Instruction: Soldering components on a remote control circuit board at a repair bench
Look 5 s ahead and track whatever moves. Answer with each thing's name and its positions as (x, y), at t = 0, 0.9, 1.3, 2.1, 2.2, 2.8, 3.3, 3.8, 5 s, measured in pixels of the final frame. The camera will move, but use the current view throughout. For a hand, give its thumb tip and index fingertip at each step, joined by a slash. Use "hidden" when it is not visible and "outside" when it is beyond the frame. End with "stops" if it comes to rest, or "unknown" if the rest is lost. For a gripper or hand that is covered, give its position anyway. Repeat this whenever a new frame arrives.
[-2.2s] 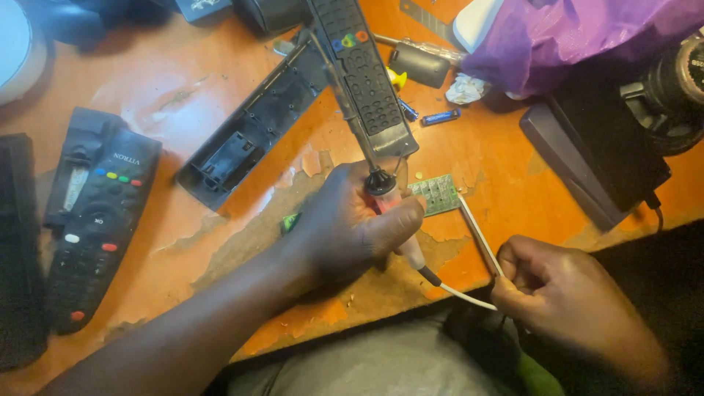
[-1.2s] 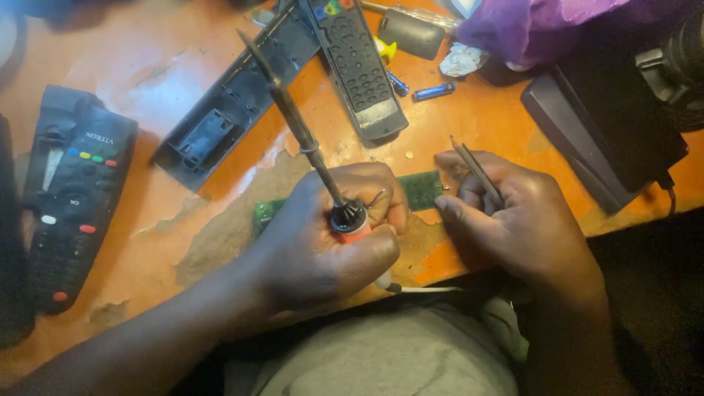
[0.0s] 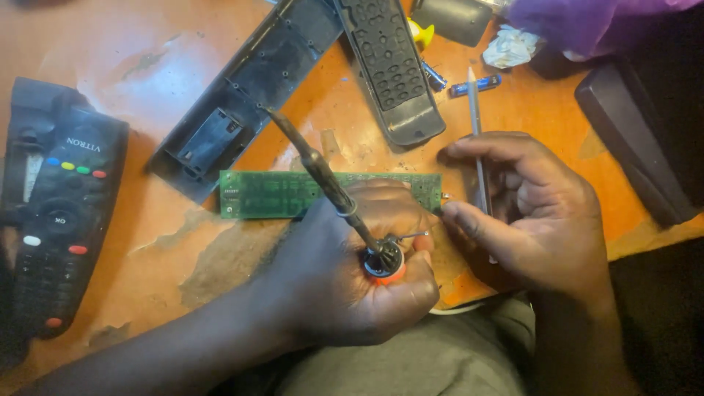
soldering iron with red handle: (380, 254) (378, 249) (376, 222) (359, 193) (362, 190) stops
long green circuit board: (328, 192) (379, 111) (375, 119) (344, 110) (344, 112) (349, 128) (352, 131) (364, 126) (377, 122)
silver pencil: (480, 165) (487, 228) (476, 317) (516, 267) (512, 272) (513, 273) (513, 285) (517, 289) (530, 295)
short piece of solder wire: (414, 234) (411, 238) (406, 205) (377, 163) (379, 159) (387, 158) stops
left hand: (421, 253)/(391, 267) (436, 252)/(418, 280) (425, 236)/(405, 266) (403, 201)/(352, 221) (406, 198)/(364, 219) (410, 206)/(362, 222) stops
right hand: (442, 209)/(455, 152) (471, 217)/(488, 183) (454, 229)/(467, 194) (580, 204)/(524, 238) (539, 221)/(510, 187) (475, 229)/(483, 201) (476, 231)/(477, 220) (464, 230)/(470, 222) (456, 227)/(464, 220)

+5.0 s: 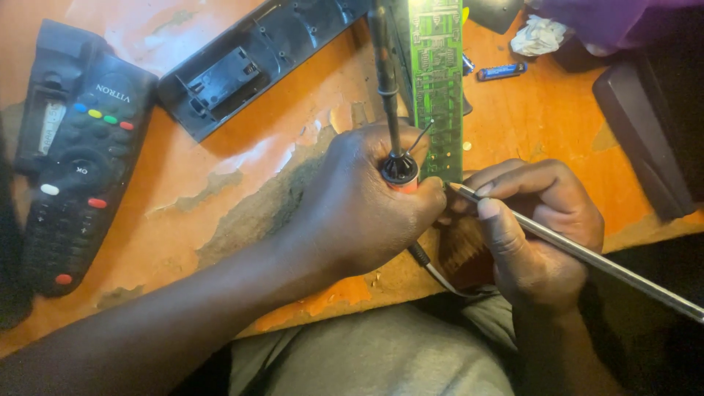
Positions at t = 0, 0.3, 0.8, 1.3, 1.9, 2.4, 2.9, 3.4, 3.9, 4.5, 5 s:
soldering iron with red handle: (398, 165) (398, 164) (394, 164) (393, 161) (393, 156) (391, 150) (389, 150) (389, 156) stops
long green circuit board: (438, 79) (439, 80) (435, 72) (419, 44) (411, 46) (406, 44) (408, 41) (417, 51) stops
silver pencil: (577, 252) (577, 252) (597, 247) (503, 173) (474, 111) stops
utility knife blade: hidden hidden hidden outside outside outside (604, 42) (566, 177) (540, 191) (530, 200) (509, 199)
short piece of solder wire: (421, 134) (422, 134) (416, 135) (413, 135) (408, 131) (409, 124) stops
left hand: (436, 181)/(396, 191) (434, 182)/(396, 191) (433, 177)/(393, 190) (436, 174)/(408, 183) (424, 180)/(391, 191) (424, 176)/(381, 186) (432, 180)/(389, 183) (433, 175)/(388, 183) (435, 175)/(386, 181) (439, 172)/(391, 184) (440, 169)/(400, 180)
right hand: (484, 203)/(489, 198) (483, 202)/(486, 199) (505, 209)/(496, 205) (484, 197)/(508, 202) outside outside (630, 52)/(639, 28) (567, 198)/(562, 161) (533, 196)/(541, 188) (517, 196)/(514, 171) (502, 193)/(499, 171)

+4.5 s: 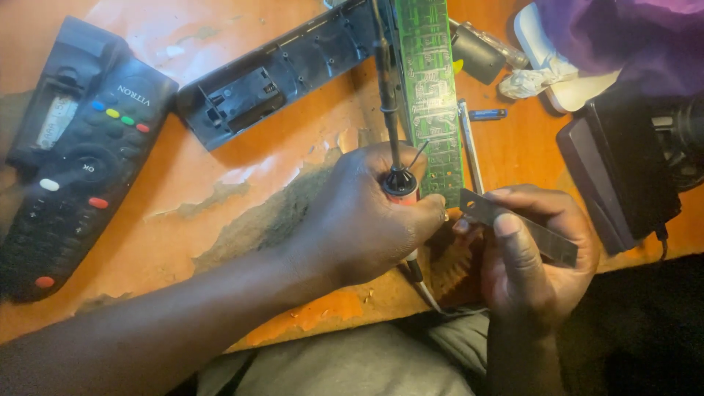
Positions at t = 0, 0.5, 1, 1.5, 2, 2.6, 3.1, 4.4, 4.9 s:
soldering iron with red handle: (398, 179) (400, 181) (400, 182) (401, 183) (406, 186) (410, 188) stops
long green circuit board: (432, 99) (431, 98) (432, 102) (433, 105) (437, 104) (434, 109) (439, 110) (442, 110) (445, 114)
utility knife blade: (520, 228) (503, 226) (501, 223) (525, 225) (498, 216) (461, 237) (455, 247) stops
short piece of solder wire: (419, 154) (419, 155) (419, 155) (420, 155) (426, 157) (429, 160) (434, 160) stops
left hand: (438, 199)/(398, 205) (440, 196)/(406, 203) (435, 197)/(400, 202) (437, 197)/(395, 202) (434, 200)/(399, 206) (428, 202)/(403, 212) (427, 209)/(416, 221) (428, 210)/(405, 213) (428, 210)/(408, 212)
right hand: (505, 224)/(501, 203) (493, 220)/(488, 201) (471, 213)/(483, 205) (499, 220)/(517, 211) (505, 225)/(532, 210) (465, 205)/(473, 240) (454, 211)/(470, 251) (450, 210)/(459, 249) (451, 210)/(463, 251)

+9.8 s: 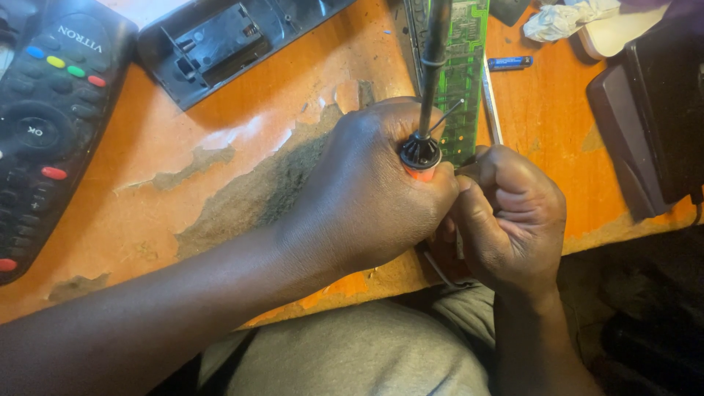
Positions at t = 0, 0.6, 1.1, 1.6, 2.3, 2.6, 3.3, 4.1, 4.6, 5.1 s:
left hand: (433, 173)/(414, 177) (435, 175)/(425, 186) (429, 179)/(421, 183) (429, 178)/(421, 185) (428, 175)/(416, 179) (428, 175)/(412, 178) (428, 180)/(428, 187) (427, 169)/(414, 176) stops

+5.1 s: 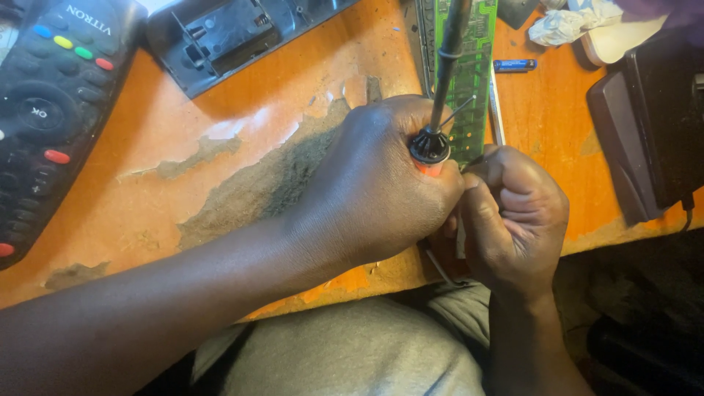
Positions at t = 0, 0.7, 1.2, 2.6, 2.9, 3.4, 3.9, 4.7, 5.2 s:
long green circuit board: (471, 66) (472, 69) (472, 69) (468, 66) (466, 60) (469, 51) (466, 46) (439, 51) (440, 53)
utility knife blade: (461, 220) (459, 223) (460, 225) (460, 223) (468, 206) (516, 168) (518, 162) (505, 170) (493, 167)
left hand: (434, 172)/(421, 173) (435, 175)/(425, 171) (432, 174)/(420, 172) (432, 171)/(422, 174) (435, 168)/(421, 171) (448, 162)/(441, 176) (450, 172)/(455, 195) (444, 166)/(415, 171) (443, 167)/(419, 174)
right hand: (469, 172)/(477, 216) (461, 174)/(472, 216) (462, 173)/(483, 217) (471, 170)/(478, 214) (495, 165)/(496, 181) (482, 171)/(493, 142) (494, 154)/(482, 171) (507, 171)/(507, 151) (486, 170)/(492, 189)

